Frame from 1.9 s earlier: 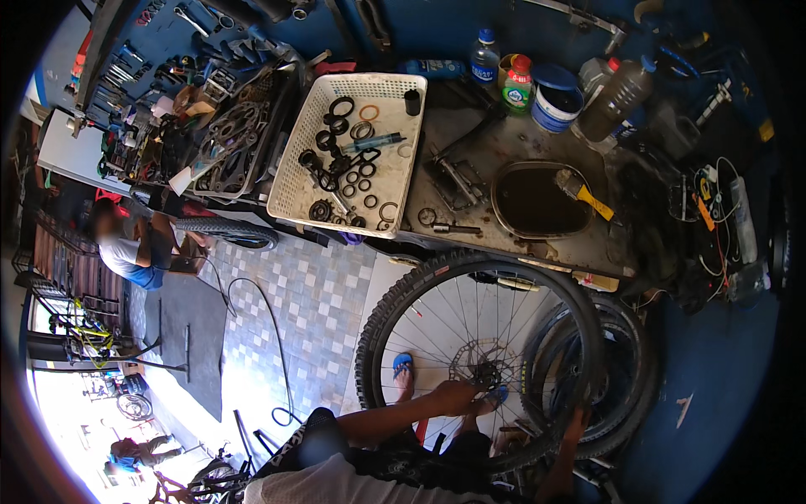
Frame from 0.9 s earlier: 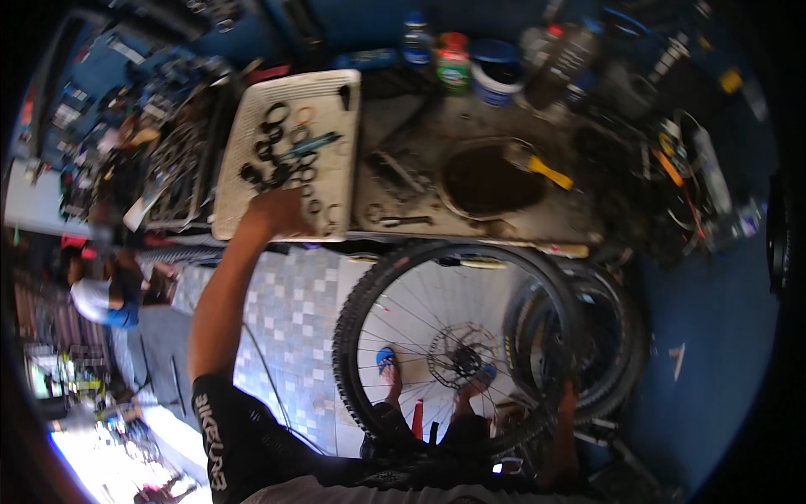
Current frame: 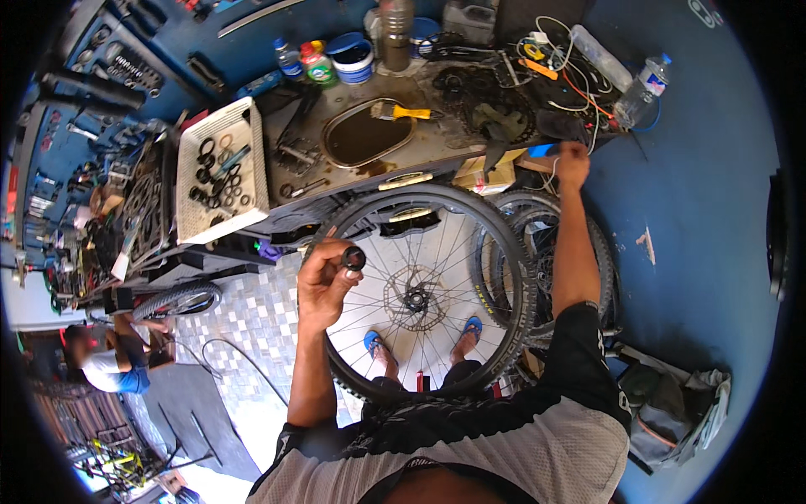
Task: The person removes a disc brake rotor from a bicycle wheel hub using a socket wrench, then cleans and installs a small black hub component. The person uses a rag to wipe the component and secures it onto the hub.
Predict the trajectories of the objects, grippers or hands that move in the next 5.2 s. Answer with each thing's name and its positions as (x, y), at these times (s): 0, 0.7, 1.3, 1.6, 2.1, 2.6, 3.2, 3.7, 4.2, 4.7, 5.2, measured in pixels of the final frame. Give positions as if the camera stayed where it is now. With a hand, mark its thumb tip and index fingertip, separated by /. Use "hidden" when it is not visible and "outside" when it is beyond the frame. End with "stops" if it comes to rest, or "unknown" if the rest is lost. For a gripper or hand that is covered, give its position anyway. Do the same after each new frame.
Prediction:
small black hub end cap: (354, 258) (425, 372) hidden hidden hidden hidden hidden (409, 324) (394, 284) (405, 287) (427, 298)
dark gray rag: (562, 127) (482, 389) (434, 446) (438, 404) (440, 408) (429, 413) (439, 423) (508, 288) (548, 129) stops
left hand: (357, 273)/(350, 256) (413, 379)/(410, 371) (419, 414)/(425, 407) (431, 409)/(432, 408) (426, 385)/(419, 380) (395, 407)/(415, 402) (400, 402)/(437, 389) (401, 328)/(406, 329) (395, 295)/(385, 289) (403, 301)/(398, 283) (409, 332)/(415, 315)
right hand: (566, 143)/(568, 146) (507, 408)/(526, 391) (439, 446)/(449, 445) (446, 379)/(453, 372) (438, 409)/(436, 375) (440, 411)/(428, 406) (435, 426)/(441, 407) (546, 245)/(555, 231) (538, 144)/(545, 125) (416, 291)/(411, 273) (437, 297)/(434, 292)

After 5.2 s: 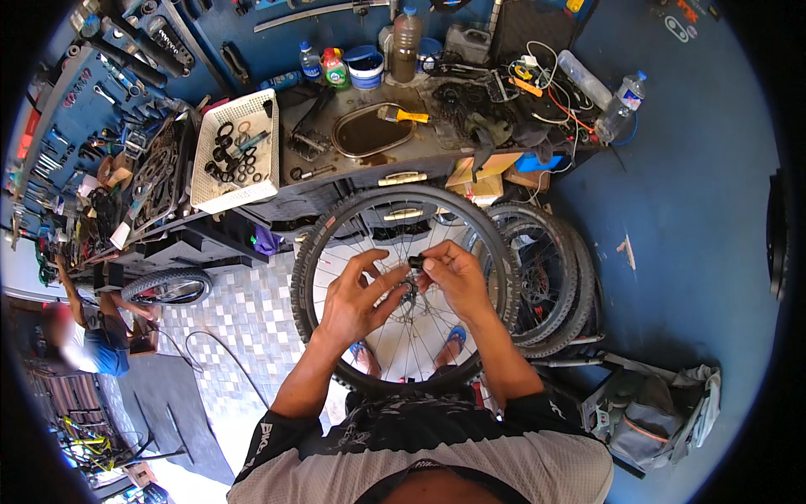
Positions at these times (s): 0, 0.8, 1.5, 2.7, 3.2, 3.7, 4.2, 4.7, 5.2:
small black hub end cap: (417, 262) (453, 272) (445, 241) (435, 294) (439, 297) (439, 301) (444, 298) (446, 297) (428, 303)
left hand: (400, 290)/(406, 268) (355, 97)/(358, 73) (391, 212)/(403, 179) (407, 333)/(426, 293) (412, 328)/(435, 293) (412, 349)/(428, 307) (394, 329)/(433, 308) (397, 324)/(427, 299) (390, 328)/(421, 297)
right hand: (427, 261)/(424, 258) (458, 273)/(461, 270) (451, 244)/(453, 243) (438, 307)/(450, 295) (439, 308)/(445, 293) (436, 311)/(445, 296) (461, 294)/(452, 299) (462, 293)/(454, 295) (430, 314)/(439, 295)

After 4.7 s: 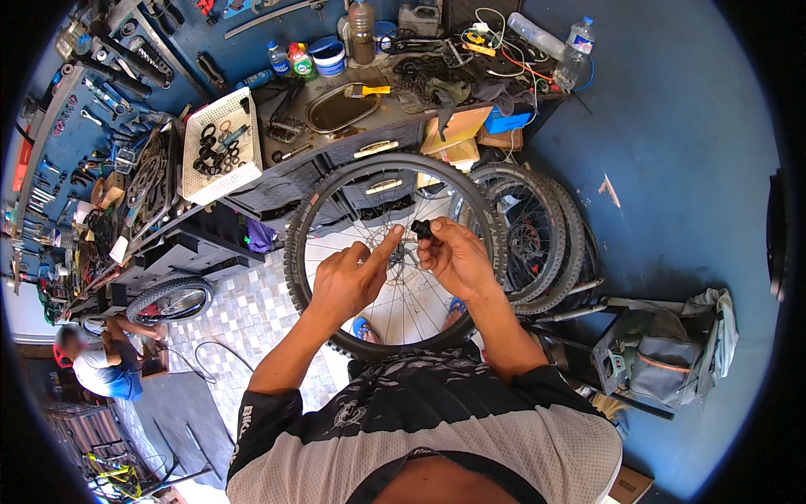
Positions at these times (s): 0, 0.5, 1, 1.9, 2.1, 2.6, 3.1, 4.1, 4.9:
small black hub end cap: (422, 229) (404, 234) (400, 223) (406, 249) (408, 249) (400, 247) stops
left hand: (381, 265)/(401, 227) (366, 252)/(397, 231) (335, 245)/(354, 237) (282, 312)/(302, 321) (294, 303)/(312, 315) (309, 313)/(319, 322) (304, 312)/(320, 320) (305, 313)/(321, 322) (304, 313)/(315, 320)
right hand: (436, 224)/(429, 227) (408, 244)/(412, 225) (405, 232)/(406, 219) (408, 253)/(406, 242) (411, 253)/(409, 243) (401, 252)/(400, 243) (400, 254)/(398, 244) (399, 255)/(401, 248) (399, 260)/(402, 251)

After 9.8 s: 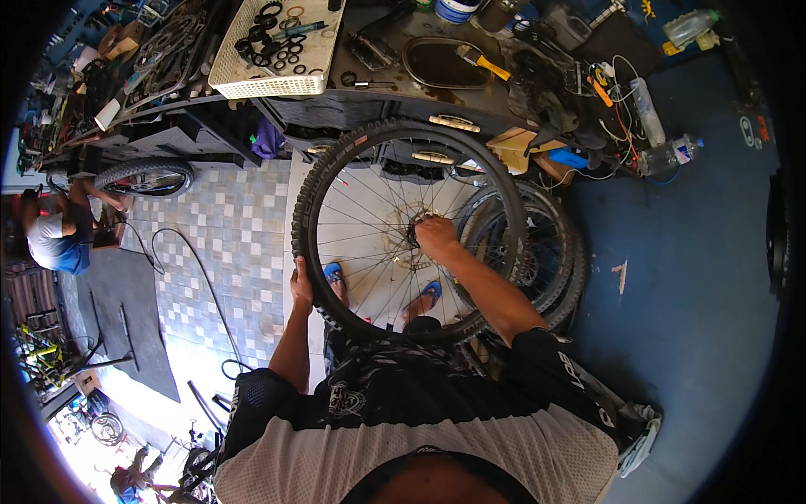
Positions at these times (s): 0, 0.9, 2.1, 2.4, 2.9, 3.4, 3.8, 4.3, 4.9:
right hand: (420, 234)/(423, 232) (415, 238)/(425, 235) (418, 240)/(430, 242) (415, 234)/(428, 235) (419, 236)/(431, 240) (418, 241)/(429, 240) (420, 242)/(429, 242) (420, 230)/(431, 237) (442, 272)/(456, 274)

